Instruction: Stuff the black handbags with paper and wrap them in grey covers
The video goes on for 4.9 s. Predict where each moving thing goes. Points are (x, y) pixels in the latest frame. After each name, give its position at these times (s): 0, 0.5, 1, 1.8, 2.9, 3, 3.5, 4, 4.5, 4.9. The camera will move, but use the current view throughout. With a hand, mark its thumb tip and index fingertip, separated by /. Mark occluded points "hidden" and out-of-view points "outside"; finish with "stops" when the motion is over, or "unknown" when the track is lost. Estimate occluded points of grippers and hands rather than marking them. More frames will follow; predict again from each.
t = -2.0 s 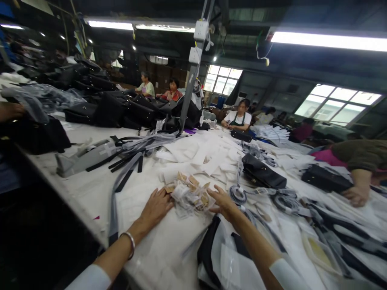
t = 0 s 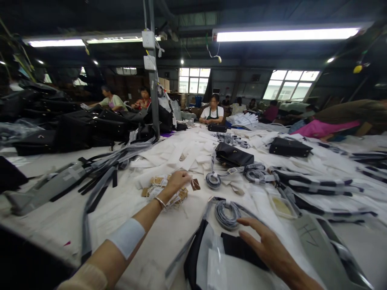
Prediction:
single brown and white hang tag: (195, 184) (191, 205) (192, 221) (212, 224) (253, 264) (245, 264) (283, 272) (234, 241) (228, 239) (223, 236)
left hand: (194, 180)/(191, 178) (194, 191)/(196, 197) (198, 206)/(198, 216) (207, 214)/(204, 225) unknown
right hand: (240, 231)/(235, 222) (212, 204)/(210, 196) (204, 219)/(205, 219) (221, 217)/(220, 216) (245, 227)/(249, 238) (254, 228)/(252, 236) (253, 234)/(256, 247) (218, 227)/(216, 226) (209, 218)/(209, 217) (207, 216)/(210, 218)

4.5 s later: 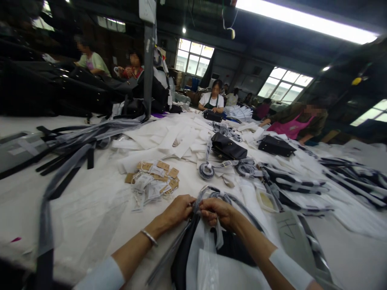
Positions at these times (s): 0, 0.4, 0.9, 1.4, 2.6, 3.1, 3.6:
single brown and white hang tag: (218, 233) (212, 229) (204, 221) (205, 222) (182, 195) (192, 221) (189, 209)
black handbag with protective wrapping and coiled strap: (218, 256) (218, 256) (218, 256) (218, 256) (218, 256) (220, 267) (214, 258)
left hand: (192, 209)/(196, 211) (189, 206)/(190, 209) (192, 197)/(187, 201) (195, 192)/(192, 194) (184, 192)/(182, 196) (189, 230)/(185, 230) (200, 201)/(197, 200)
right hand: (199, 211)/(200, 209) (197, 208)/(200, 211) (201, 204)/(200, 198) (195, 194)/(195, 197) (202, 212)/(195, 207) outside outside

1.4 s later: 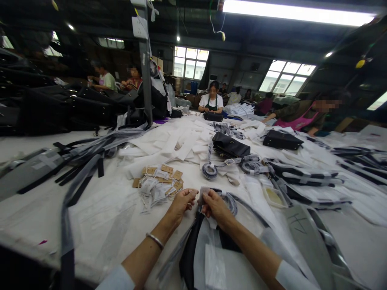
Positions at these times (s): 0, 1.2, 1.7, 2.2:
single brown and white hang tag: (211, 220) (188, 196) (198, 219) (196, 209)
black handbag with protective wrapping and coiled strap: (227, 256) (227, 256) (234, 267) (227, 260)
left hand: (199, 191)/(198, 194) (189, 192)/(188, 196) (196, 228)/(191, 228) (205, 200)/(203, 200)
right hand: (200, 193)/(201, 197) (208, 211)/(202, 206) outside outside

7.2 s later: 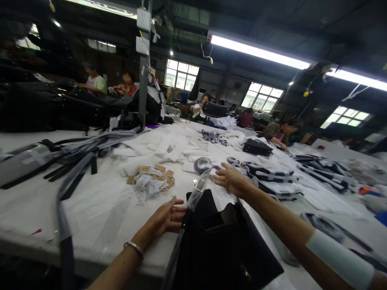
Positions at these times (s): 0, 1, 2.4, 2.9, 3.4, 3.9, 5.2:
black handbag with gold clasp: (221, 246) (187, 230) (202, 238) (199, 230) (201, 233) (210, 226) (207, 232)
left hand: (182, 197)/(186, 204) (169, 204)/(175, 198) (186, 191)/(192, 186) (195, 176)/(197, 178) (191, 185)/(194, 177) (199, 212)/(205, 198) (181, 266)/(195, 231)
right hand: (216, 170)/(218, 162) (228, 225)/(222, 214) (220, 194)/(213, 187) (207, 186)/(204, 181) (211, 184)/(209, 182) (222, 204)/(216, 195) (231, 273)/(220, 231)

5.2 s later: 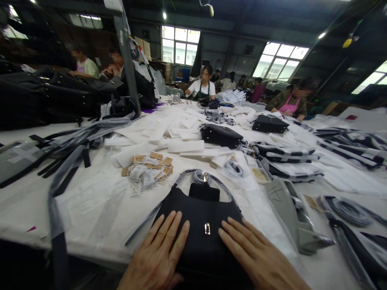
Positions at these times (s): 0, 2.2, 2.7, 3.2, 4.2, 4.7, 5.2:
black handbag with gold clasp: (203, 230) (201, 213) stops
translucent white paper sheet: hidden hidden (130, 133) (138, 88) (180, 149) (185, 133) (195, 197)
white paper sheet: hidden hidden hidden (139, 89) (191, 148) (191, 146) (181, 153)
left hand: (176, 261)/(189, 229) (146, 142)/(144, 141) (130, 128)/(126, 130) (155, 121)/(158, 121) (186, 166)/(184, 161) (182, 143)/(182, 139) (204, 224)/(206, 219)

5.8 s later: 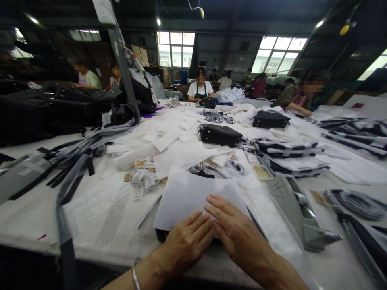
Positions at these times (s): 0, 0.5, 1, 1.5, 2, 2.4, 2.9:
translucent white paper sheet: (198, 200) (201, 205) stops
left hand: (209, 239)/(217, 230) (209, 237)/(215, 234) (193, 227)/(206, 220) (195, 227)/(205, 220) (200, 226)/(205, 222) (196, 228)/(201, 225) (196, 197)/(199, 198)
right hand: (219, 220)/(205, 207) (206, 217)/(196, 215) (206, 219)/(198, 214) (209, 218)/(201, 217) (203, 214)/(202, 220) (198, 212)/(193, 198) (208, 198)/(199, 194)

